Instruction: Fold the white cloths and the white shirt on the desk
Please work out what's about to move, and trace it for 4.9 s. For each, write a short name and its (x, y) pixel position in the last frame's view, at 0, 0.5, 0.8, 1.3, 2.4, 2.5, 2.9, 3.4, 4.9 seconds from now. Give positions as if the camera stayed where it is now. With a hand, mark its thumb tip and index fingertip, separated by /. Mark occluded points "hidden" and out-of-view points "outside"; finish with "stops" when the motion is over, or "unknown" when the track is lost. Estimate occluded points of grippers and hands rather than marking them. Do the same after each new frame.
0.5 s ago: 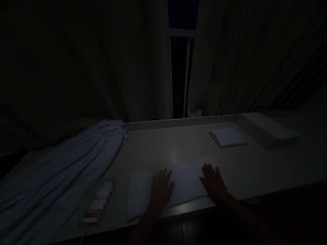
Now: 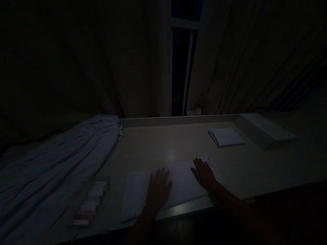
right hand: (193, 170)/(194, 161) (201, 169)/(204, 160) (202, 172)/(204, 162) (203, 173)/(203, 163) unknown

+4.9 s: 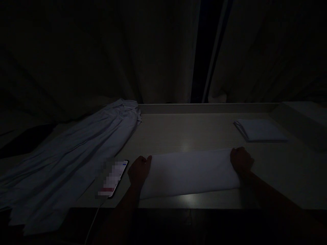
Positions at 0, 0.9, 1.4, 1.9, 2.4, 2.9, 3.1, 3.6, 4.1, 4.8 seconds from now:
left hand: (151, 157)/(147, 163) (146, 198)/(138, 192) (145, 195)/(140, 189) (144, 191)/(140, 189) (149, 183)/(143, 183) (147, 183)/(144, 184) (146, 182)/(144, 183) (151, 157)/(149, 160) (151, 154)/(148, 158) (189, 176)/(187, 162)
right hand: (235, 150)/(237, 152) (235, 150)/(238, 151) (221, 157)/(224, 151) (155, 193)/(157, 177) (161, 193)/(161, 176) (212, 164)/(211, 154) (219, 159)/(219, 150) unknown

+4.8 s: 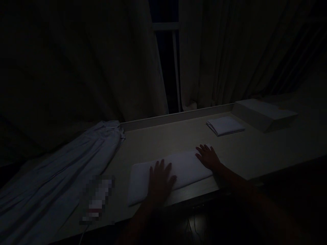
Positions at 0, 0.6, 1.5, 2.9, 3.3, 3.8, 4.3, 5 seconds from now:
left hand: (171, 175)/(168, 164) (181, 180)/(178, 167) (181, 180)/(178, 167) (188, 191)/(190, 176) (187, 190)/(189, 175) (185, 191)/(188, 178) (186, 192)/(189, 177) (198, 178)/(198, 167)
right hand: (197, 155)/(197, 147) (218, 144)/(217, 144) (225, 163)/(225, 163) (199, 167)/(199, 157) (199, 155)/(204, 147) (213, 149)/(216, 147) (210, 143)/(211, 143) (204, 158)/(207, 150)

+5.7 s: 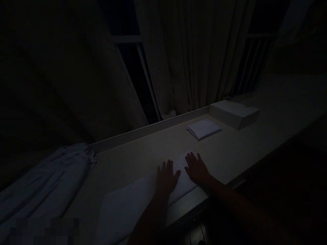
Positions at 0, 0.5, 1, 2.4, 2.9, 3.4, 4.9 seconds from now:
long folded white cloth: (156, 192) (156, 192) (156, 192) (158, 212) (156, 223) (158, 192) (161, 193)
left hand: (179, 172)/(173, 161) (156, 187)/(153, 174) (117, 208)/(117, 194) outside/(109, 242) outside (104, 203)/(105, 203) (159, 197)/(156, 181)
right hand: (186, 167)/(186, 157) (184, 165)/(186, 155) (183, 165)/(185, 156) (217, 192)/(203, 182) (220, 186)/(213, 180) (194, 157)/(197, 161) (207, 175)/(206, 173)

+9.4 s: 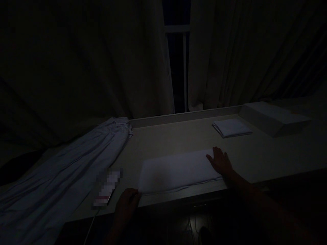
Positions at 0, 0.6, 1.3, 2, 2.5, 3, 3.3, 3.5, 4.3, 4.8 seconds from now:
left hand: (140, 193)/(139, 193) (139, 196)/(138, 195) (139, 194)/(138, 199) (161, 183)/(158, 169) (162, 179)/(155, 168) (162, 174)/(155, 162) (161, 173)/(155, 162) (161, 173)/(155, 162) (160, 172)/(154, 162) (148, 197)/(140, 182)
right hand: (208, 157)/(214, 148) (208, 157)/(214, 148) (171, 186)/(170, 170) unknown

